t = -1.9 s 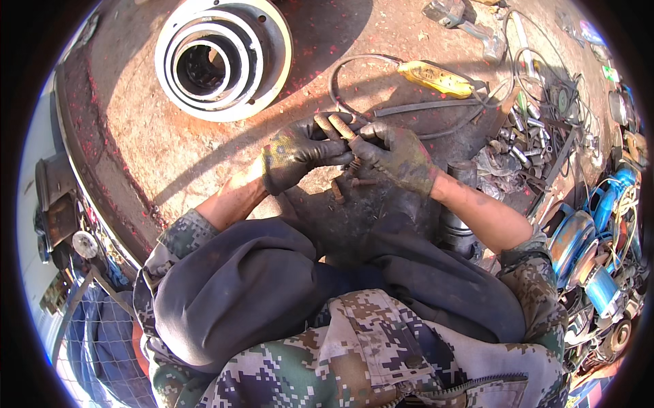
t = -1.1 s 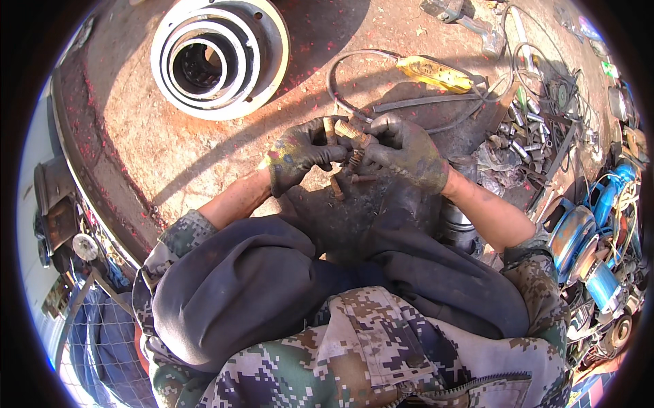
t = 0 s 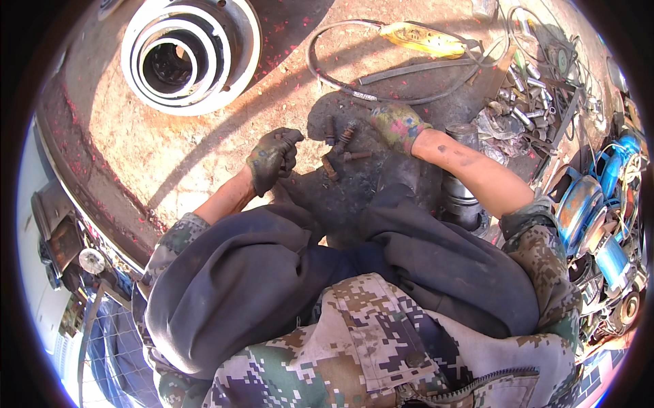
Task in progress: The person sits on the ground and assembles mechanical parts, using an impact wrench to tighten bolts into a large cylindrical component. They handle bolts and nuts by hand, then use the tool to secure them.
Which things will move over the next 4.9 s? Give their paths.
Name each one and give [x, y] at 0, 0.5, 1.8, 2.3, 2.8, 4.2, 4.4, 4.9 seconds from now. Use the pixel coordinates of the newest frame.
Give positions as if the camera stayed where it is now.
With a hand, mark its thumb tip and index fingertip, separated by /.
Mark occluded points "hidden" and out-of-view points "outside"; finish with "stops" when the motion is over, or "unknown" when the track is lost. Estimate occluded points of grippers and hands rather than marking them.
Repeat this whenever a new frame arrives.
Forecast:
bunch of rusty bolts: [301, 136] [303, 161] [300, 144] [321, 128] [328, 121] [326, 123] [327, 128] [312, 124]
rusty socket-head bolt: [357, 155] [357, 155] [356, 155] [345, 129] [354, 125] [361, 120] hidden hidden
left hand: [300, 131]/[301, 141] [310, 158]/[309, 159] [306, 132]/[308, 130] [321, 130]/[341, 117] [328, 129]/[347, 106] [341, 133]/[343, 122] [345, 136]/[341, 132] [317, 130]/[315, 134]
right hand: [376, 129]/[370, 123] [378, 130]/[373, 125] [371, 158]/[371, 153] [355, 128]/[348, 122] [361, 117]/[350, 107] [354, 124]/[355, 121] [350, 122]/[351, 117] outside

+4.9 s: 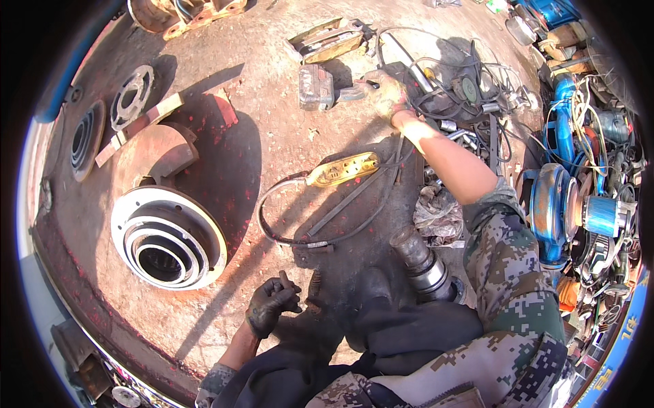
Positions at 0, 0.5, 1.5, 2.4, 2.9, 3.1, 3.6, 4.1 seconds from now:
bunch of rusty bolts: [285, 283] [257, 285] [267, 260] [256, 276] [257, 276] [255, 278] [252, 283] [256, 278]
yellowish rusty bolt with nut: hidden hidden [270, 250] [268, 266] stops
left hand: [290, 289]/[291, 288] [255, 289]/[264, 285] [280, 267]/[283, 263] [270, 284]/[271, 281] [270, 286]/[268, 283] [269, 289]/[268, 285] [269, 295]/[269, 285] [273, 289]/[271, 274]
right hand: [359, 87]/[366, 78] [357, 55]/[357, 45] [290, 261]/[277, 248] [286, 279]/[274, 266] [286, 285]/[273, 273] stops

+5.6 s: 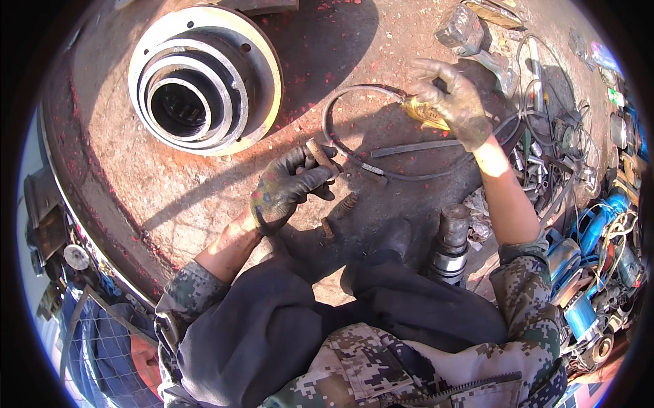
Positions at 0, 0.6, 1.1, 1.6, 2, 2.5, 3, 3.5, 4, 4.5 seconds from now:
bunch of rusty bolts: [321, 158] [323, 187] [319, 189] [294, 205] [305, 225] [303, 218] [295, 206] [296, 207] [301, 217] hidden
rusty socket-head bolt: hidden hidden hidden hidden [379, 178] [379, 178] [398, 191] [397, 188] hidden hidden
rusty socket-head bolt: hidden [358, 173] [350, 185] [369, 169] hidden hidden hidden hidden hidden hidden
left hand: [328, 172]/[329, 160] [334, 198]/[350, 168] [301, 168]/[328, 164] [287, 185]/[309, 175] [302, 212]/[317, 197] [300, 202]/[314, 195] [286, 188]/[305, 188] [287, 189]/[304, 187] [304, 199]/[310, 196] [331, 218]/[330, 213]
right hand: [416, 89]/[412, 65] [359, 205]/[343, 147] [347, 215]/[337, 156] [365, 178]/[360, 162] [394, 180]/[399, 171] [387, 186]/[390, 180] [403, 170]/[406, 164] [405, 186]/[403, 179] [391, 197]/[395, 186] [333, 226]/[329, 206]

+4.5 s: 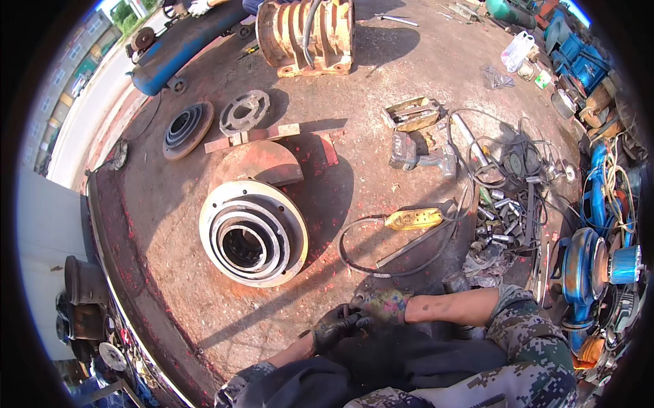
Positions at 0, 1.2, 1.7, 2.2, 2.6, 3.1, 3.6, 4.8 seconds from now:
bunch of rusty bolts: hidden [350, 291] [382, 211] [415, 111] [402, 104] hidden hidden outside
rusty socket-head bolt: hidden [362, 288] [437, 200] [447, 97] [424, 92] [425, 69] [418, 16] outside
left hand: [359, 317]/[358, 316] [353, 292]/[357, 292] [352, 232]/[347, 235] [405, 101]/[417, 96] [405, 88]/[408, 97] [400, 82]/[398, 85] [395, 36]/[393, 42] outside
right hand: [363, 322]/[357, 310] [371, 297]/[372, 291] [433, 208]/[429, 213] [449, 117]/[439, 113] [425, 108]/[422, 104] [420, 87]/[419, 90] [422, 33]/[428, 56] outside

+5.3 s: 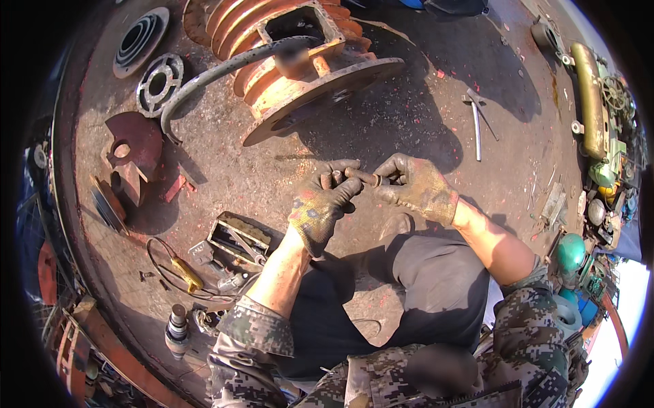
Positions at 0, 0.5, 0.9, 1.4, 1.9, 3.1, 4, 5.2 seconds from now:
bunch of rusty bolts: [335, 178] [286, 174] [273, 188] [285, 181] [314, 174] [321, 164] [326, 163] hidden
rusty socket-head bolt: [363, 176] [295, 148] [301, 148] [339, 99] [387, 83] [390, 78] [389, 81] hidden
left hand: [356, 177]/[355, 167] [283, 177]/[286, 157] [243, 181]/[268, 141] [254, 160]/[283, 151] [293, 143]/[319, 145] [303, 133]/[326, 140] [307, 131]/[331, 137] [383, 102]/[377, 90]
right hand: [379, 190]/[380, 178] [308, 163]/[312, 149] [319, 168]/[320, 150] [354, 111]/[354, 112] [384, 80]/[383, 85] [395, 76]/[381, 77] [396, 73]/[381, 76] [404, 69]/[395, 62]

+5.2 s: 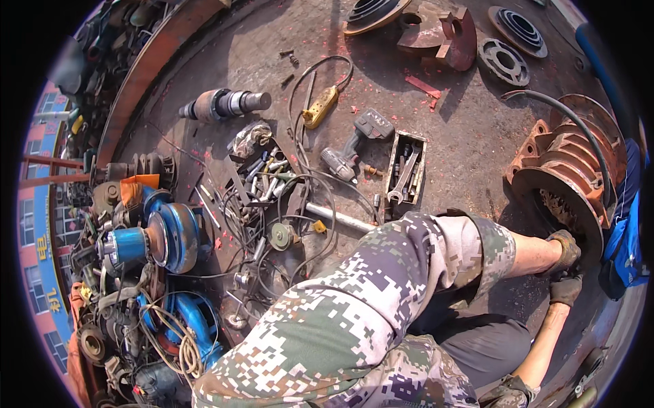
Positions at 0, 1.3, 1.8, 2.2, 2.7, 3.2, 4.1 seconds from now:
cordless impact wrench: [355, 143] [355, 143] [355, 143] [355, 143] [355, 143] [359, 142] [493, 217]
left hand: [562, 265]/[565, 257] [572, 277]/[576, 269] [573, 274]/[574, 267] [588, 257]/[590, 250] [457, 240]/[462, 230] [363, 154]/[351, 140] [492, 242]/[519, 237]
right hand: [570, 268]/[571, 259] [568, 271]/[573, 269] [564, 262]/[577, 255] [556, 268]/[563, 257] [532, 279]/[529, 276] [524, 285]/[523, 283] [535, 194]/[500, 193]

